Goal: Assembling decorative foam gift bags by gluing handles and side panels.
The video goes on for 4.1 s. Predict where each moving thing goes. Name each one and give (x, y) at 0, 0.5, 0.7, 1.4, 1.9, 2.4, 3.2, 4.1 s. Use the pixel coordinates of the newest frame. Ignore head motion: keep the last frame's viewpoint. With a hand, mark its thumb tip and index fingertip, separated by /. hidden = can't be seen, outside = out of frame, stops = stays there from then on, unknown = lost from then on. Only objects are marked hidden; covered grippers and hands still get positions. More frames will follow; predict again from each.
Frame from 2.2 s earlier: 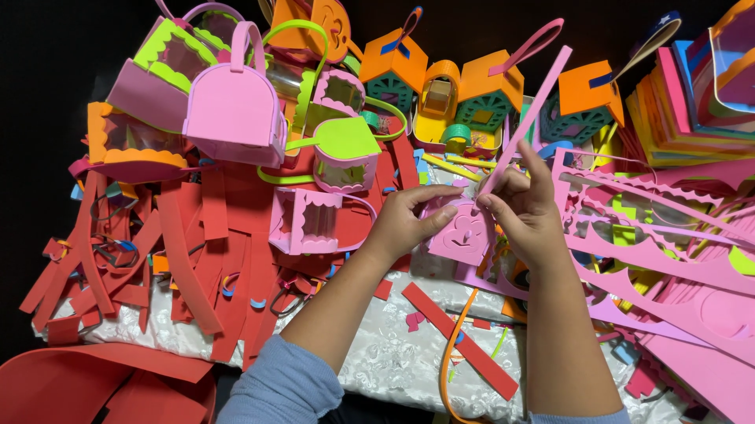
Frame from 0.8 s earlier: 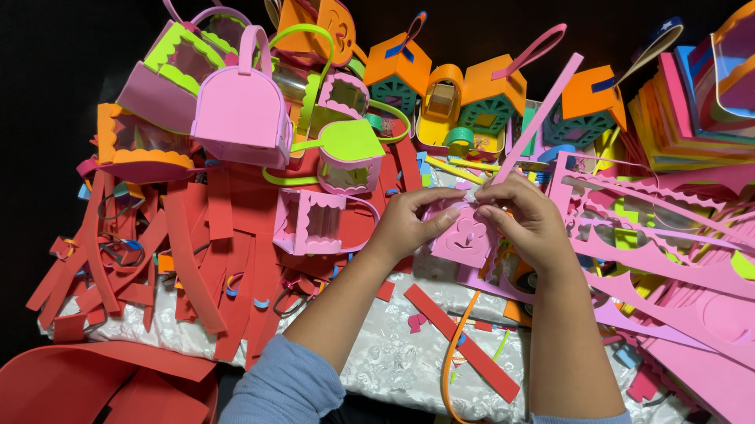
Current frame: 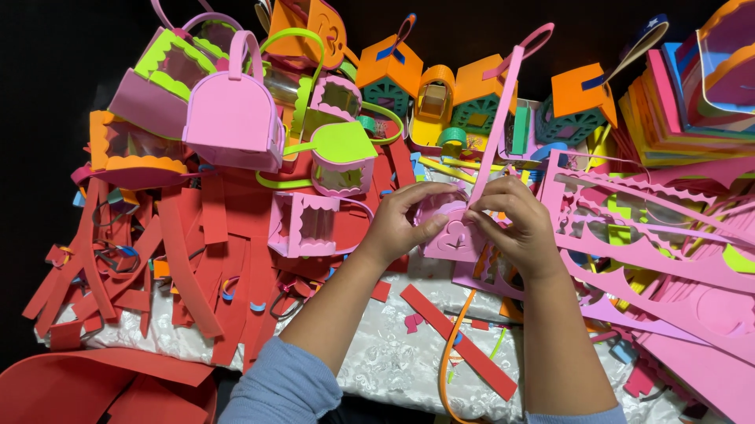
small white glue bottle: hidden hidden hidden hidden hidden hidden (526, 165) (523, 211)
left hand: (452, 220)/(456, 189) (450, 219)/(454, 187) (450, 219)/(454, 187) (447, 212)/(454, 183) (455, 231)/(448, 166) (424, 215)/(446, 166) (433, 235)/(449, 183) (469, 257)/(466, 198)
right hand: (465, 212)/(470, 207) (466, 208)/(466, 206) (466, 208)/(465, 205) (470, 205)/(473, 202) (469, 225)/(459, 217) (517, 175)/(562, 155) (531, 165)/(529, 151) (519, 219)/(499, 214)

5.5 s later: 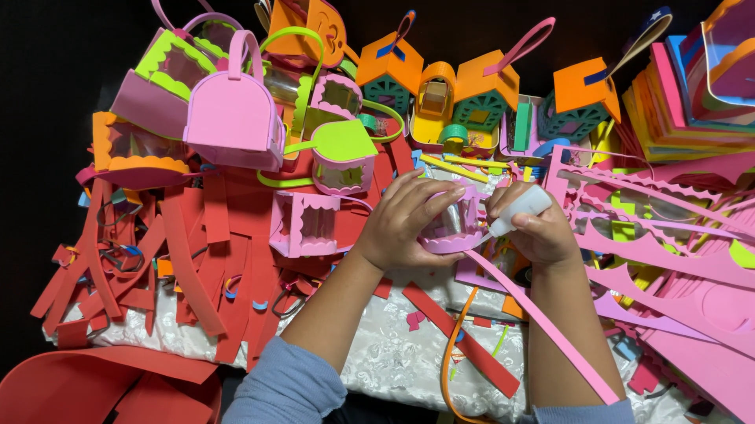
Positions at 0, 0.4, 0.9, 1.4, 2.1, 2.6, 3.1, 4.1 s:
pink foam gift bag with strap handle: (451, 219) (449, 219) (441, 206) stops
small white glue bottle: (520, 210) (556, 173) (536, 183) stops
left hand: (469, 251)/(464, 189) (457, 215)/(449, 165) (439, 193)/(430, 160) (438, 190)/(429, 157) stops
right hand: (513, 220)/(495, 213) (560, 174)/(537, 170) (532, 182)/(517, 179) (525, 185)/(516, 181) (519, 185)/(516, 183) (520, 184)/(516, 182) (521, 182)/(517, 181) (525, 187)/(519, 184)

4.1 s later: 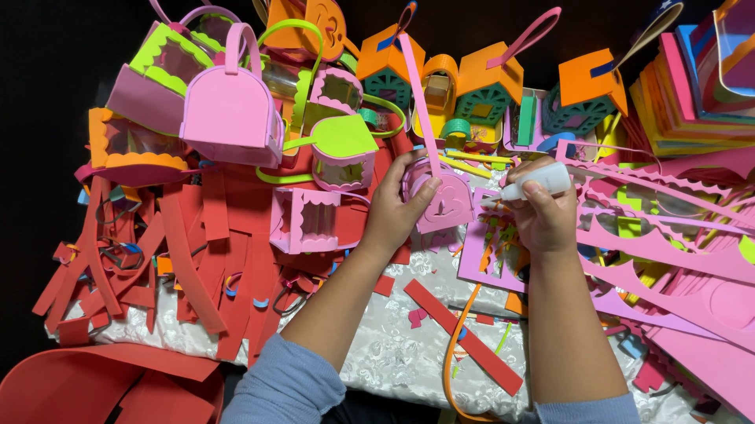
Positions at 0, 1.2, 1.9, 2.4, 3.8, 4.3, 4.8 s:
small white glue bottle: (537, 181) (538, 180) (543, 179) (490, 179) (494, 157) stops
left hand: (439, 184)/(425, 151) (448, 197)/(435, 158) (446, 195)/(434, 157) (419, 181)/(427, 145) (420, 174)/(426, 150) stops
right hand: (527, 182)/(521, 179) (529, 179)/(524, 176) (537, 176)/(528, 173) (487, 177)/(505, 159) (433, 222)/(448, 172) (442, 203)/(462, 183) (442, 200)/(457, 179)

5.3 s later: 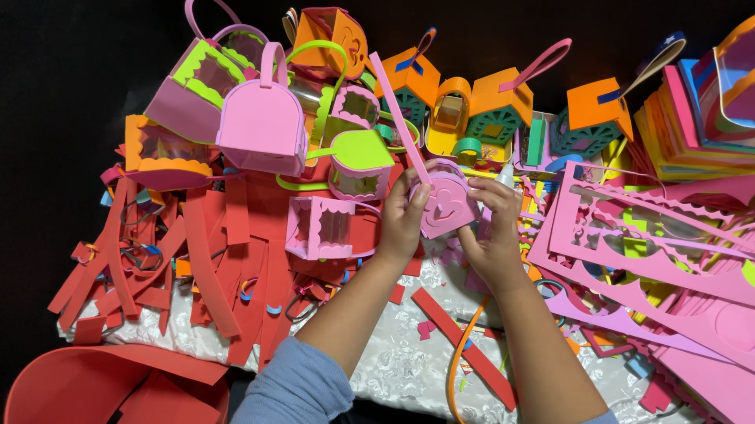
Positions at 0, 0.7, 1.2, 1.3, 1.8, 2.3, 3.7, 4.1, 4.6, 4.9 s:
left hand: (426, 186)/(430, 163) (422, 189)/(430, 168) (437, 196)/(427, 167) stops
right hand: (460, 215)/(470, 194) (468, 223)/(467, 196) (469, 202)/(475, 190) (470, 201)/(476, 192) (473, 200)/(475, 194) (472, 199)/(479, 179) (470, 205)/(466, 182) (480, 208)/(466, 183) stops

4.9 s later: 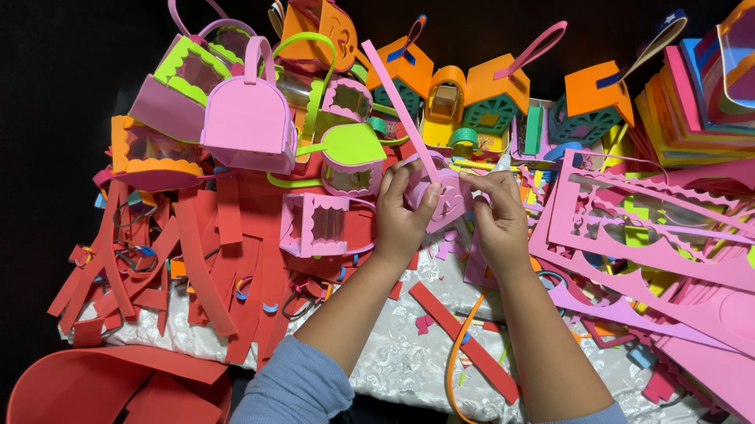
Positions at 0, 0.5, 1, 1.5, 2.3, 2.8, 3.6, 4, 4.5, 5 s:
pink foam gift bag with strap handle: (438, 193) (444, 194) (460, 240) (455, 270) (463, 220) (460, 214) (461, 219) (461, 220) (461, 247) (460, 250)
left hand: (436, 187)/(425, 166) (438, 192)/(425, 164) (443, 217)/(466, 173) (444, 228)/(500, 218) (481, 257)/(475, 186) (478, 248)/(475, 191) (480, 250)/(480, 193) (479, 251)/(478, 192) (460, 235)/(457, 166) (459, 236)/(463, 173)
right hand: (479, 203)/(464, 174) (491, 193)/(482, 168) (527, 191)/(513, 161) (516, 179)/(516, 160) (495, 188)/(499, 188) (486, 200)/(488, 199) (485, 200)/(483, 198) (487, 195)/(486, 180) (517, 193)/(494, 177) (524, 196)/(493, 165)

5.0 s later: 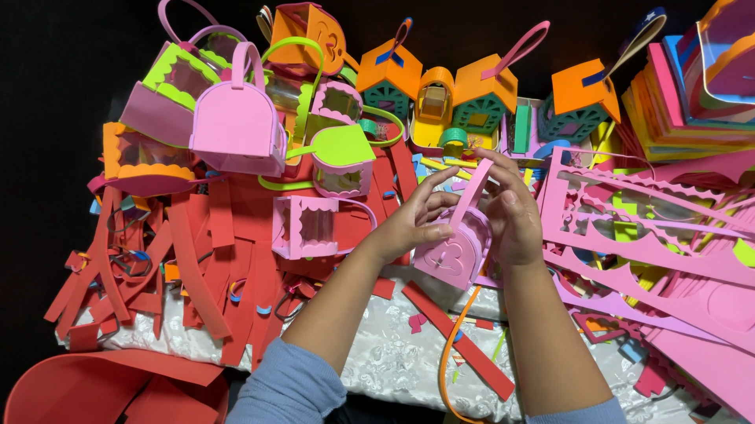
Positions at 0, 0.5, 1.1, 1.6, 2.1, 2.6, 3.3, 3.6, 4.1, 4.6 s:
pink foam gift bag with strap handle: (452, 247) (441, 209) (446, 194) (453, 193) (455, 195) (444, 203) (441, 196) (450, 209) (447, 252) (414, 254)
small white glue bottle: hidden hidden hidden hidden hidden hidden hidden (486, 182) (495, 169) (503, 173)
left hand: (451, 233)/(455, 171) (408, 202)/(408, 149) (467, 239)/(472, 219) (463, 235)/(485, 230) (460, 235)/(486, 230) (465, 241)/(476, 217) (454, 220)/(420, 171) (462, 234)/(415, 156) (405, 232)/(452, 172) (366, 228)/(442, 170)
right hand: (513, 192)/(483, 163) (523, 192)/(492, 153) (516, 183)/(483, 152) (492, 213)/(470, 162) (492, 214)/(477, 161) (519, 183)/(472, 164) (519, 176)/(488, 163) (496, 178)/(512, 159) (478, 191)/(479, 179) (509, 180)/(538, 146)

